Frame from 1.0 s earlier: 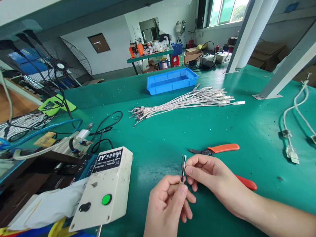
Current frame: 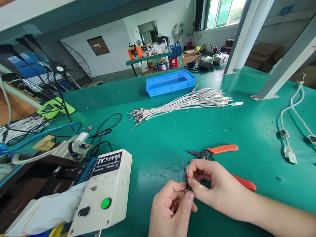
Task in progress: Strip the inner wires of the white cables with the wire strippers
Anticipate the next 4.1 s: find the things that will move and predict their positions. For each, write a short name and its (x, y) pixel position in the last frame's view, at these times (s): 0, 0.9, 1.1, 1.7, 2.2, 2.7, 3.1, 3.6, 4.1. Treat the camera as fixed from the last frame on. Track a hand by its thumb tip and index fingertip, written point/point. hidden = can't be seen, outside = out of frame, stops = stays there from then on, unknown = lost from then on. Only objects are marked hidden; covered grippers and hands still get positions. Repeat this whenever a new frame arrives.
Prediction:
white cable with exposed inner wires: (187, 185) (182, 181) (181, 181) (184, 182) (183, 183) (183, 183) (184, 183) (183, 183) (180, 179)
left hand: (194, 187)/(190, 196) (188, 182)/(184, 192) (185, 181)/(183, 191) (191, 182)/(185, 192) (189, 186)/(185, 197) (187, 185)/(184, 195) (191, 185)/(184, 195) (190, 184)/(183, 192) (186, 179)/(185, 195)
right hand: (186, 183)/(191, 184) (181, 180)/(186, 181) (181, 171)/(185, 180) (182, 169)/(185, 174) (179, 185)/(189, 181) (192, 155)/(195, 165) (183, 176)/(182, 171) (183, 169)/(185, 176) (182, 177)/(187, 191)

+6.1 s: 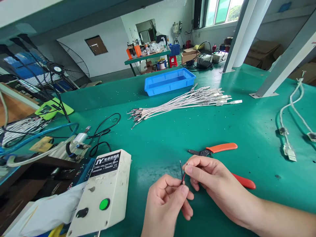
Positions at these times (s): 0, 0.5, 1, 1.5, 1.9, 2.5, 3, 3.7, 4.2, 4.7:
white cable with exposed inner wires: (183, 180) (182, 184) (185, 178) (181, 179) (181, 178) (178, 176) (184, 181) (180, 185) (182, 179) (181, 179)
left hand: (185, 181)/(182, 189) (186, 184)/(181, 199) (189, 179)/(191, 194) (182, 178)/(184, 197) (183, 178)/(185, 199) (176, 176)/(186, 188) (184, 181)/(190, 189) (184, 183)/(187, 207) (183, 178)/(183, 196) (181, 181)/(182, 199)
right hand: (184, 164)/(188, 177) (186, 167)/(192, 179) (184, 166)/(188, 177) (182, 170)/(188, 185) (180, 179)/(182, 183) (180, 175)/(181, 185) (182, 173)/(191, 186) (181, 186)/(182, 193) (182, 177)/(187, 186) (183, 170)/(191, 189)

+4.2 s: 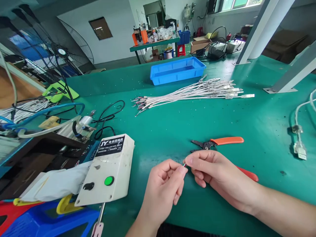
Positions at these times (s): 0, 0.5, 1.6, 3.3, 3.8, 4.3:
white cable with exposed inner wires: (184, 165) (183, 165) (183, 166) (167, 167) stops
orange-handled wire strippers: (219, 146) (219, 146) (219, 146) (220, 144) (215, 160) (210, 177)
left hand: (185, 164)/(183, 180) (183, 167)/(182, 183) (182, 166)/(181, 178) (172, 165)/(172, 172) stops
right hand: (185, 162)/(189, 171) (186, 156)/(193, 174) (186, 154)/(193, 174) (220, 150)/(211, 141) unknown

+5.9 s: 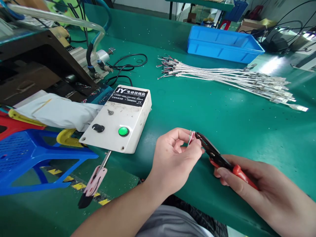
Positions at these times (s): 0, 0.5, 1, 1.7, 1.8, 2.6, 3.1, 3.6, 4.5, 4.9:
white cable with exposed inner wires: (190, 140) (191, 140) (191, 140) (195, 140) (195, 142) (186, 135) (188, 133) (193, 140) (206, 156) (208, 160)
orange-handled wire strippers: (226, 167) (226, 167) (228, 168) (229, 165) (229, 166) (225, 165) (227, 161) (238, 170) (231, 143) (237, 141)
left hand: (202, 138)/(196, 148) (201, 140)/(195, 150) (201, 141)/(196, 150) (204, 144)/(199, 152) (205, 148)/(195, 154) (197, 140)/(188, 148) (198, 136)/(188, 147) (205, 140)/(198, 152) (218, 156)/(213, 166) (219, 160)/(211, 172)
right hand: (217, 179)/(212, 172) (216, 178)/(211, 167) (219, 184)/(215, 173) (228, 168)/(222, 151) (231, 168)/(223, 148) (211, 176)/(210, 160) (216, 172)/(209, 152) (235, 176)/(216, 154) (230, 159)/(227, 142) (241, 161)/(237, 166)

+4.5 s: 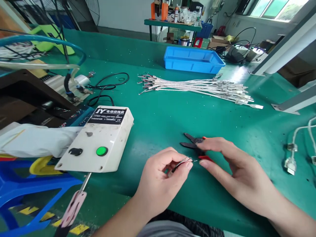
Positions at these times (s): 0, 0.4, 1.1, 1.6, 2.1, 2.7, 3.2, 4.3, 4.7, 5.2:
white cable with exposed inner wires: (181, 163) (184, 167) (186, 166) (187, 168) (186, 168) (189, 164) (189, 166) (185, 170) stops
left hand: (190, 162)/(188, 172) (193, 165)/(187, 178) (193, 165)/(185, 178) (193, 169)/(184, 180) (193, 167)/(183, 180) (196, 166)/(193, 178) (195, 167)/(193, 179) (192, 167)/(191, 178) stops
right hand: (202, 162)/(198, 147) (208, 163)/(207, 168) (200, 167)/(196, 170) (202, 170)/(201, 174) (200, 168)/(199, 174) (198, 163)/(197, 170) (197, 165)/(199, 171) (194, 164)/(196, 170) (196, 165)/(194, 170) (197, 165)/(193, 169)

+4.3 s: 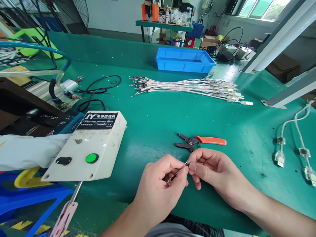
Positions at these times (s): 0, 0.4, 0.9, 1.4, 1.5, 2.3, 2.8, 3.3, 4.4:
white cable with exposed inner wires: (178, 171) (178, 171) (177, 170) (179, 171) (179, 171) (178, 171) (180, 174) (180, 165) (183, 165)
right hand: (186, 166)/(189, 171) (188, 166)/(187, 171) (189, 166)/(186, 170) (186, 171)/(189, 172) (186, 168)/(189, 172) (187, 166)/(189, 172) (186, 175)/(193, 175) (194, 157)/(197, 163) (189, 165)/(190, 171)

